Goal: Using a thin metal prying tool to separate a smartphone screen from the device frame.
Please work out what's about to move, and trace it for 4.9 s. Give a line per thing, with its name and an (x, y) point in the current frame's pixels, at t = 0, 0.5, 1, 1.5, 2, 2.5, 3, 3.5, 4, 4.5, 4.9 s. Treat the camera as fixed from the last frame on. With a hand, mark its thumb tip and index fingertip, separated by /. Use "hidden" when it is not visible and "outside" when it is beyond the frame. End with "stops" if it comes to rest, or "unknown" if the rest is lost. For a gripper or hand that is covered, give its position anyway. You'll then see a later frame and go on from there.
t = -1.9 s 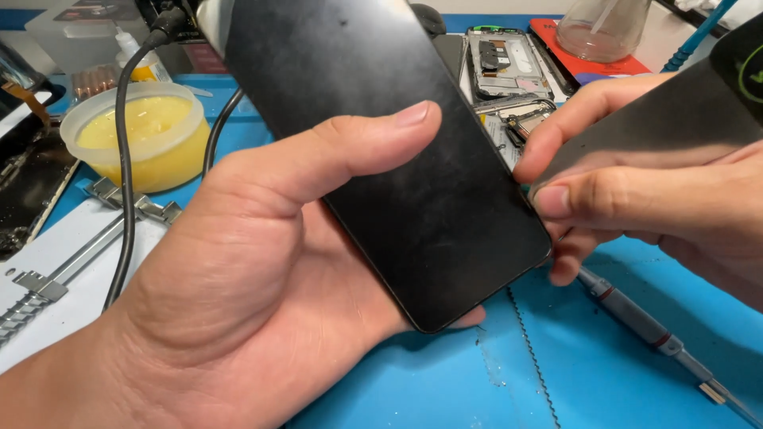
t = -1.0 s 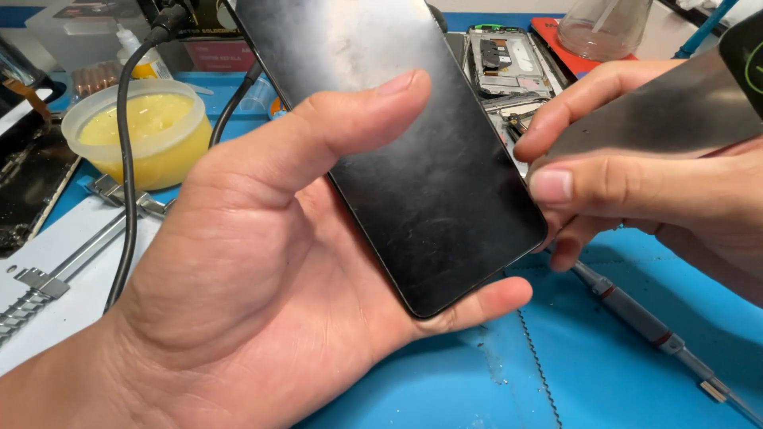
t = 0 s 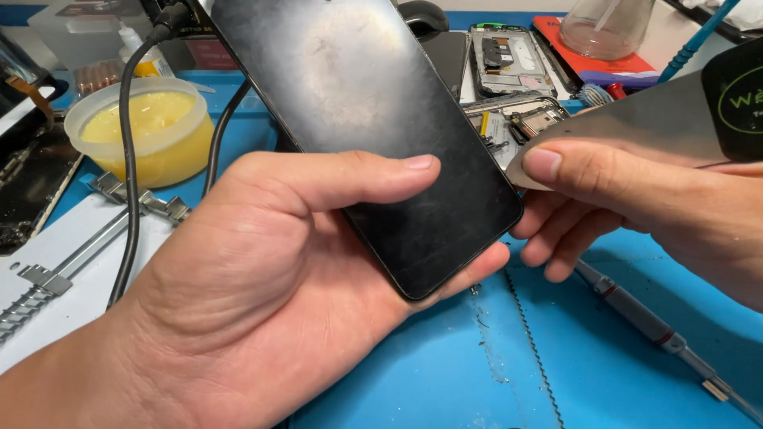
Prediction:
black smartphone: (364, 125) (359, 123) (372, 131) (349, 117) (355, 124) (358, 125) stops
thin metal prying tool: (650, 125) (652, 125) (666, 137) (637, 169) (667, 122) (668, 127) (665, 131) (666, 133) (658, 140) (660, 142) (685, 122)
left hand: (430, 167)/(480, 132) (430, 169)/(474, 130) (435, 178)/(488, 161) (416, 179)/(465, 152) (427, 162)/(467, 127) (430, 159)/(467, 132) (426, 162)/(470, 125) (425, 162)/(464, 124) (425, 162)/(459, 132) (425, 163)/(462, 129) (424, 161)/(464, 127)
right hand: (518, 151)/(492, 222) (508, 161)/(478, 235) (522, 178)/(485, 247) (522, 198)/(489, 258) (507, 180)/(474, 244) (502, 170)/(472, 234) (504, 169)/(477, 229) (510, 172)/(486, 226) (516, 178)/(494, 227) (514, 177)/(495, 222) (519, 174)/(500, 218)

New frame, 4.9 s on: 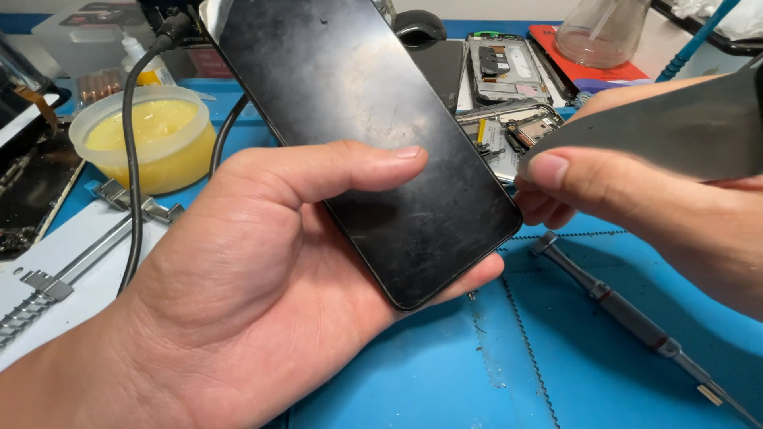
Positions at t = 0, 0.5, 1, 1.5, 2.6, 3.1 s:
black smartphone: (360, 136) (361, 135) (362, 132) (360, 135) (362, 125) (434, 185)
thin metal prying tool: (674, 129) (660, 150) (656, 153) (654, 155) (643, 187) (664, 134)
left hand: (420, 167)/(459, 133) (421, 168)/(461, 133) (424, 168)/(467, 134) (422, 169)/(458, 133) (439, 181)/(484, 144) (469, 204)/(512, 185)
right hand: (513, 179)/(496, 222) (500, 172)/(488, 211) (478, 159)/(470, 199) (512, 179)/(504, 213) (433, 170)/(440, 203) (564, 227)/(610, 205)

